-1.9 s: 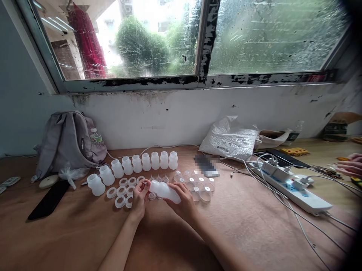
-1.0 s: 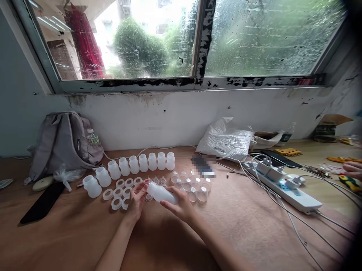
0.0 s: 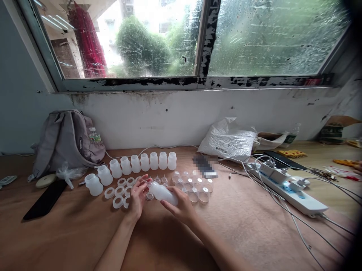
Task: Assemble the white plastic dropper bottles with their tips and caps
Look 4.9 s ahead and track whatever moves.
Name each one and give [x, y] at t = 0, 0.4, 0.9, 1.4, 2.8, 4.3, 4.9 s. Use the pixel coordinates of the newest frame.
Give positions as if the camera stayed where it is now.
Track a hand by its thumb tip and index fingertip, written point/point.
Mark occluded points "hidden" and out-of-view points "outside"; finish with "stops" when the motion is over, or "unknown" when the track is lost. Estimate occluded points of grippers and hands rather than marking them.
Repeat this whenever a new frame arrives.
white plastic bottle: [165, 195] [166, 194] [165, 196] [160, 202] [159, 203] [169, 215] [167, 214]
white collar with clear tip: [153, 187] [154, 186] [155, 187] [147, 193] [155, 183] [174, 196] [171, 197]
clear plastic cap: hidden hidden hidden [182, 196] [181, 189] [176, 192] [173, 191]
left hand: [147, 183]/[147, 175] [149, 183]/[148, 177] [152, 185]/[151, 179] [154, 188]/[155, 183] [151, 185]/[161, 184] [179, 215]/[178, 204] [178, 216]/[173, 210]
right hand: [164, 202]/[165, 191] [164, 199]/[166, 188] [162, 201]/[164, 191] [157, 211]/[160, 197] [181, 187]/[182, 185] [179, 185]/[177, 190] [176, 187]/[175, 193]

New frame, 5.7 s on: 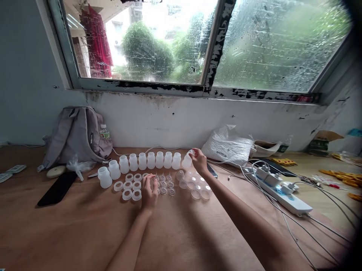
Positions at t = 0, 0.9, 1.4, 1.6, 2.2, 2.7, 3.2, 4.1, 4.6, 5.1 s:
white screw ring: [147, 185] [145, 186] [153, 180] [163, 185] [171, 199] [171, 199] [174, 196] [176, 195] [178, 194] [172, 188]
clear silicone tip: [172, 191] [172, 191] [171, 190] [171, 197] [170, 198] [171, 199] [172, 196] [174, 196] [174, 193] [168, 187]
left hand: [156, 180]/[156, 177] [148, 186]/[145, 185] [156, 182]/[154, 179] [165, 189]/[161, 178] [174, 204]/[173, 195] [175, 203]/[174, 194] [171, 189]/[172, 193] [175, 199]/[176, 194] [173, 190]/[171, 186] [168, 185]/[168, 186]
right hand: [190, 153]/[192, 149] [186, 154]/[189, 148] [172, 194]/[171, 190] [171, 202]/[170, 196] [180, 191]/[175, 191] [180, 191]/[175, 191] [176, 195]/[175, 193] [178, 195]/[180, 192] [177, 192]/[178, 192] [174, 188]/[174, 186]

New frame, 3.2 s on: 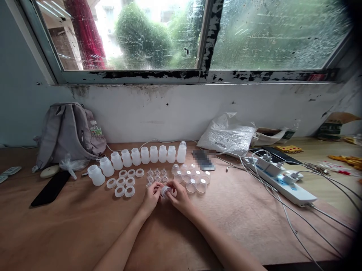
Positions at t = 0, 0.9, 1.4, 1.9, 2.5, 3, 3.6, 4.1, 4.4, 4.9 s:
white plastic bottle: [171, 154] [171, 154] [171, 154] [171, 154] [171, 156] [175, 174] [169, 188] stops
white screw ring: [166, 192] [168, 191] [170, 189] [163, 184] [150, 177] [154, 180] [155, 181] [158, 183] stops
clear silicone tip: [164, 191] [166, 191] [166, 188] [159, 183] [146, 176] [149, 180] [151, 181] [154, 182] [154, 183] [155, 179]
left hand: [163, 185]/[164, 189] [167, 195]/[168, 189] [164, 185]/[164, 182] [159, 181]/[160, 181] [147, 175]/[147, 176] [151, 179]/[151, 178] [153, 179]/[152, 177] [155, 181]/[155, 180] [156, 182]/[155, 181] [156, 181]/[155, 176]
right hand: [168, 191]/[166, 189] [171, 190]/[172, 187] [170, 187]/[171, 187] [166, 183]/[166, 181] [173, 153]/[172, 151] [179, 169]/[177, 166] [164, 193]/[169, 177] [164, 194]/[166, 179] [165, 195]/[165, 182] [165, 195]/[166, 183]

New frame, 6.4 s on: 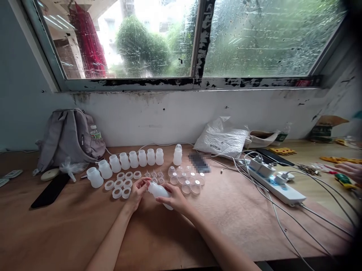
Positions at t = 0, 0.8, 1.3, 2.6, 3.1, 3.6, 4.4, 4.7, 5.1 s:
white plastic bottle: [162, 196] [163, 196] [168, 198] [159, 195] [155, 197] [157, 196] stops
clear silicone tip: [149, 184] [149, 182] [153, 182] hidden [147, 182] [152, 181] [159, 181] stops
clear plastic cap: [186, 187] [186, 187] [186, 187] [186, 187] [186, 187] [183, 179] [156, 180] [154, 182] [155, 183]
left hand: [149, 184]/[150, 179] [150, 182]/[148, 174] [153, 184]/[152, 174] [154, 186]/[157, 183] [154, 186]/[154, 181] unknown
right hand: [157, 199]/[158, 190] [158, 197]/[159, 190] [163, 188]/[157, 193] [154, 198]/[158, 190] [171, 184]/[169, 186] [179, 179]/[181, 179] [155, 181]/[154, 177] [156, 183]/[155, 181] [156, 184]/[157, 184]

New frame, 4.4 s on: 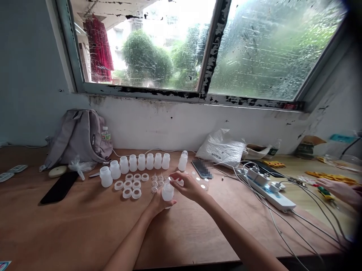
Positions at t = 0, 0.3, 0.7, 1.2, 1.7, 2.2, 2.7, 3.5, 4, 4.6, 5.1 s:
white plastic bottle: [167, 197] [168, 198] [167, 198] [167, 197] [175, 159] stops
white screw ring: [168, 188] [168, 189] [168, 190] [169, 188] [177, 152] stops
white screw ring: [145, 177] [145, 177] [145, 177] [145, 177] [145, 177] [145, 177] [145, 180] [160, 188] [165, 199] [166, 201] [171, 196]
clear silicone tip: [168, 184] [168, 185] [168, 186] [170, 185] hidden hidden hidden [177, 152] stops
clear silicone tip: hidden hidden hidden hidden [161, 190] [161, 190] [161, 190] [164, 200] [165, 198] [166, 199] [170, 194]
clear plastic cap: [171, 181] [169, 184] [169, 184] [170, 184] [177, 150] stops
left hand: [174, 202]/[171, 195] [174, 202]/[171, 196] [174, 202]/[172, 195] [171, 203]/[169, 189] [146, 180]/[146, 174] [147, 184]/[146, 177] [147, 182]/[148, 181] [161, 192]/[161, 185] [169, 205]/[168, 195] [165, 194]/[167, 196] [168, 191]/[170, 189]
right hand: [171, 182]/[168, 179] [171, 185]/[170, 183] [170, 185]/[171, 185] [168, 186]/[168, 179] [175, 150]/[176, 148] [175, 153]/[176, 153] [175, 153]/[176, 148] [166, 197]/[166, 196] [175, 192]/[171, 190] [175, 197]/[169, 193] [174, 196]/[175, 195]

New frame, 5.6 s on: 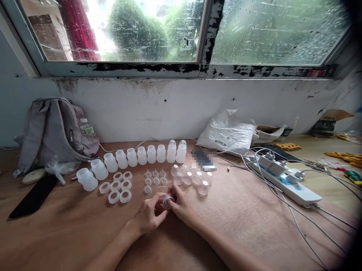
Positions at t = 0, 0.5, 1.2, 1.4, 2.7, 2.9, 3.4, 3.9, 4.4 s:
white plastic bottle: [161, 154] [161, 154] [161, 154] [161, 154] [167, 185] [171, 195] [166, 192] [165, 193] [162, 196]
white screw ring: [168, 202] [169, 200] [165, 198] [166, 200] [148, 183] [149, 183] [154, 188] [154, 190] [151, 191]
clear silicone tip: [166, 201] [166, 199] [161, 197] [161, 198] [143, 182] [144, 184] [150, 188] [150, 189] [147, 190]
left hand: [167, 212]/[170, 198] [165, 206]/[168, 196] [162, 197]/[161, 194] [163, 199]/[163, 196] [143, 182]/[147, 186] [145, 182]/[146, 185] [151, 187]/[151, 186] [151, 187]/[149, 191] [149, 185]/[146, 194]
right hand: [170, 200]/[170, 196] [169, 198]/[168, 193] [167, 195]/[165, 196] [168, 196]/[165, 196] [170, 178]/[171, 178] [166, 191]/[169, 178] [164, 197]/[162, 181] [167, 197]/[162, 182] [163, 201]/[160, 185]

